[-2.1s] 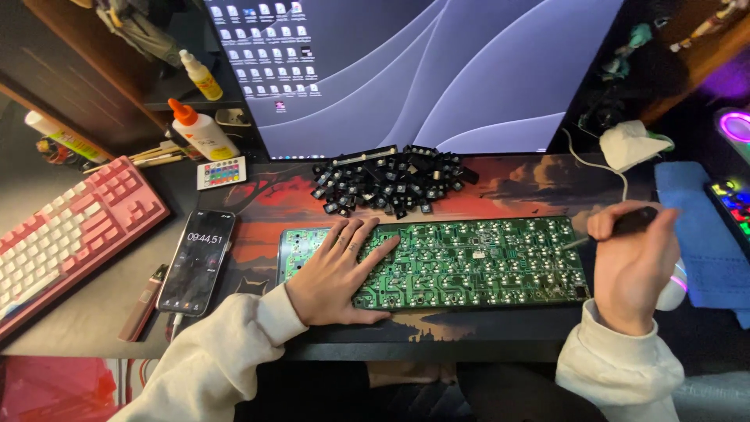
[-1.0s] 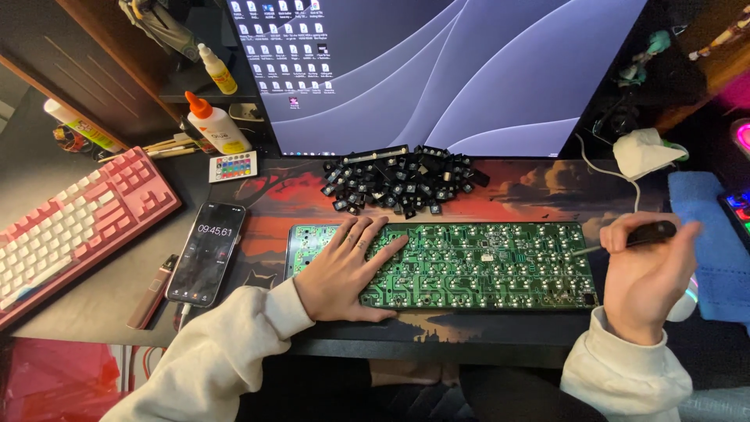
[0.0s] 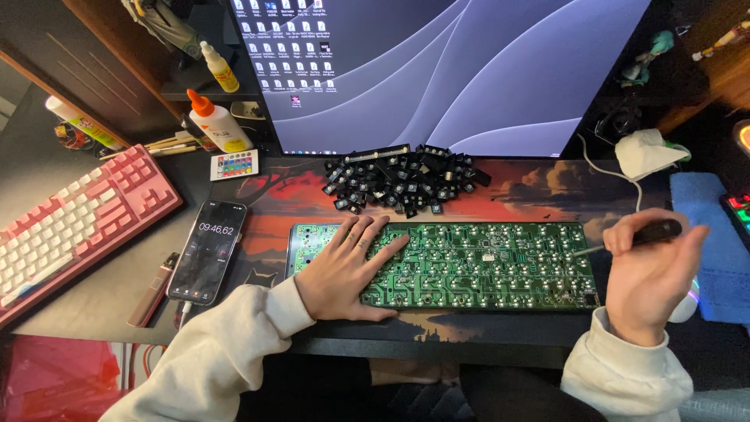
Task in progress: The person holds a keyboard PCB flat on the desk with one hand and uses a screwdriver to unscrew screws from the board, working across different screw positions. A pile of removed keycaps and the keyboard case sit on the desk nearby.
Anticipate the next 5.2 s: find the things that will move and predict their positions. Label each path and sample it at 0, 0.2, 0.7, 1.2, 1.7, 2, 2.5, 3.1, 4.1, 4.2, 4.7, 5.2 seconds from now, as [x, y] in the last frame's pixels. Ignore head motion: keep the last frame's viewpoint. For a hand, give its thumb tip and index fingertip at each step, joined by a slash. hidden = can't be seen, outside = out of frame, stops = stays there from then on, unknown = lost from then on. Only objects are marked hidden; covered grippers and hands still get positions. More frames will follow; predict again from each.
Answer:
black-handled screwdriver: [635, 237] [625, 241] [633, 237] [630, 239] [633, 238] [634, 240] [635, 241] [635, 242] [649, 233] [660, 231] [659, 238] [630, 237]
left hand: [397, 311]/[404, 234] [396, 311]/[404, 235] [396, 311]/[404, 234] [397, 310]/[405, 234] [395, 311]/[404, 234] [396, 311]/[404, 235] [395, 312]/[404, 235] [395, 312]/[404, 235] [404, 304]/[416, 229] [402, 304]/[416, 228] [406, 307]/[419, 228] [401, 308]/[413, 231]
right hand: [709, 233]/[642, 225] [669, 227]/[658, 224] [673, 229]/[646, 225] [679, 228]/[641, 230] [693, 227]/[640, 228] [681, 228]/[657, 218] [670, 230]/[659, 222] [668, 234]/[656, 223] [688, 220]/[675, 217] [702, 221]/[661, 221] [695, 228]/[656, 235] [688, 223]/[629, 224]

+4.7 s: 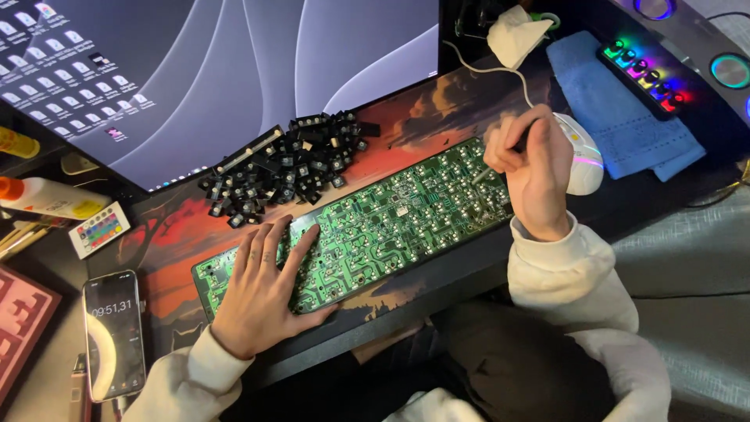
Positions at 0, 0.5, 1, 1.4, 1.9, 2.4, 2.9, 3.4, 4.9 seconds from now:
black-handled screwdriver: [516, 145] [498, 150] [495, 157] [492, 159] [488, 162] [487, 164] [485, 166] [486, 164] [494, 160]
right hand: [538, 124]/[514, 141] [537, 117]/[494, 137] [549, 124]/[489, 137] [512, 143]/[511, 133] [506, 148]/[511, 134] [503, 148]/[506, 136] [504, 153]/[504, 138] [501, 150]/[507, 138] [544, 128]/[491, 127]

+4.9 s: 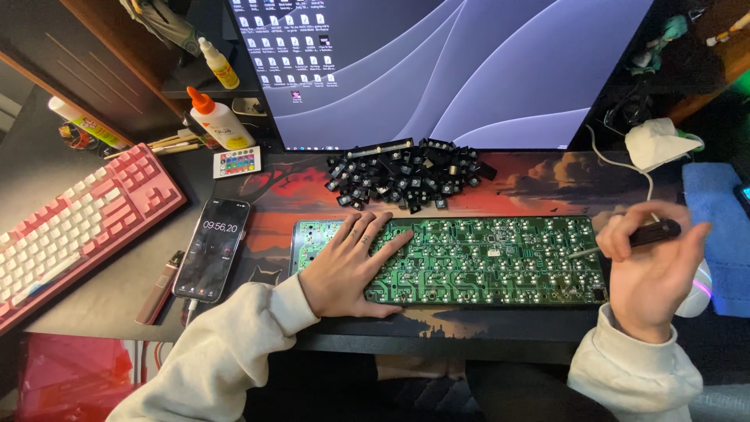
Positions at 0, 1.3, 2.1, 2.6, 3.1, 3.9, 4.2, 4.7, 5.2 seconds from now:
right hand: [706, 230]/[641, 208] [649, 232]/[655, 220] [651, 235]/[647, 222] [648, 234]/[650, 223] [667, 229]/[628, 233] [657, 232]/[624, 237] [687, 222]/[633, 234] [703, 218]/[633, 237] [692, 220]/[626, 233]

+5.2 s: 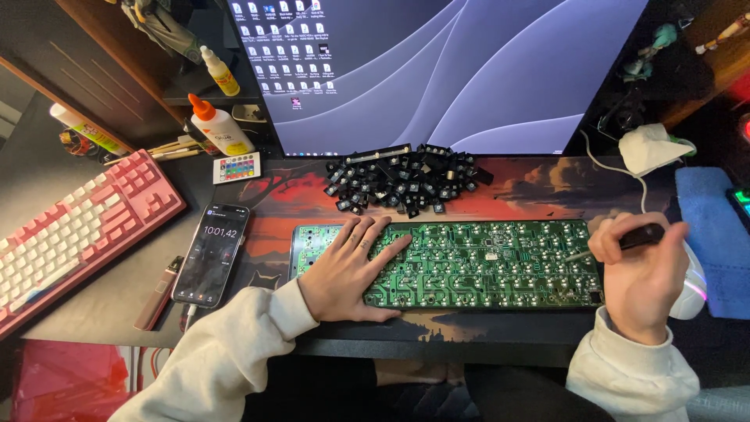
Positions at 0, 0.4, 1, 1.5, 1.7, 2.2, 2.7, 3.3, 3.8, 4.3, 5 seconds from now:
black-handled screwdriver: [622, 243] [625, 242] [623, 243] [620, 242] [613, 244] [610, 244] [612, 244] [618, 245] [620, 243] [620, 245] [643, 241]
right hand: [685, 224]/[621, 238] [695, 231]/[630, 223] [689, 224]/[623, 241] [664, 227]/[618, 235] [644, 237]/[632, 230] [642, 238]/[626, 230] [644, 238]/[624, 231] [649, 243]/[631, 233] [661, 234]/[642, 223] [660, 236]/[645, 225] [714, 226]/[646, 242]

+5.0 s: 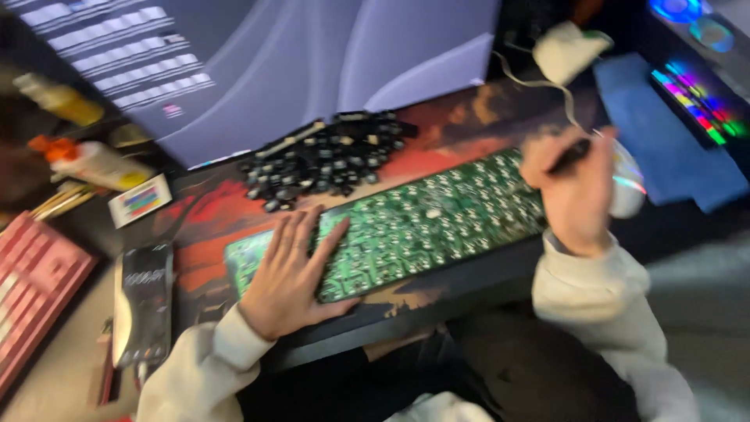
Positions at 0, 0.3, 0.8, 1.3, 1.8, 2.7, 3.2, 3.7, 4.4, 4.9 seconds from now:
black-handled screwdriver: [553, 168] [549, 161] [595, 170] [578, 173] [553, 189] [556, 177] [562, 175] [560, 178] stops
right hand: [609, 135]/[556, 167] [598, 134]/[558, 146] [661, 140]/[604, 172] [620, 142]/[577, 167] [577, 164]/[577, 161] [604, 146]/[562, 162] [619, 146]/[562, 152] [616, 144]/[561, 169] [587, 153]/[574, 160] [606, 147]/[565, 165]

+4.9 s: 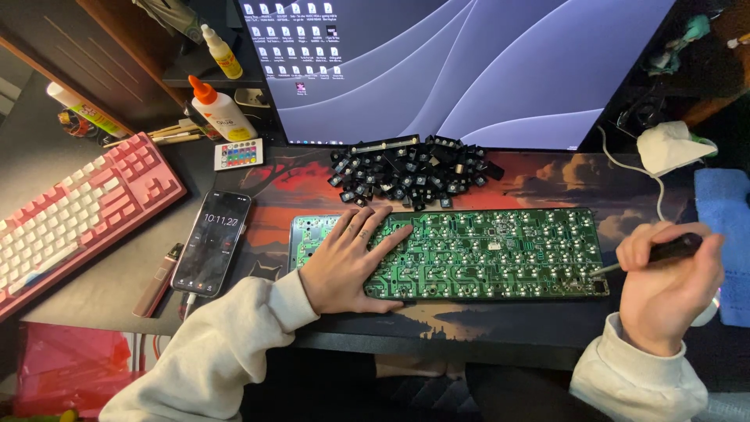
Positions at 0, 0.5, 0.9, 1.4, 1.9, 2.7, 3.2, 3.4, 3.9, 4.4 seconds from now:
right hand: [720, 239]/[664, 244] [719, 240]/[658, 246] [695, 242]/[676, 232] [714, 240]/[659, 248] [689, 241]/[666, 242] [727, 248]/[670, 228] [726, 245]/[679, 230] [710, 235]/[667, 240] [704, 237]/[665, 242] [718, 240]/[667, 243]

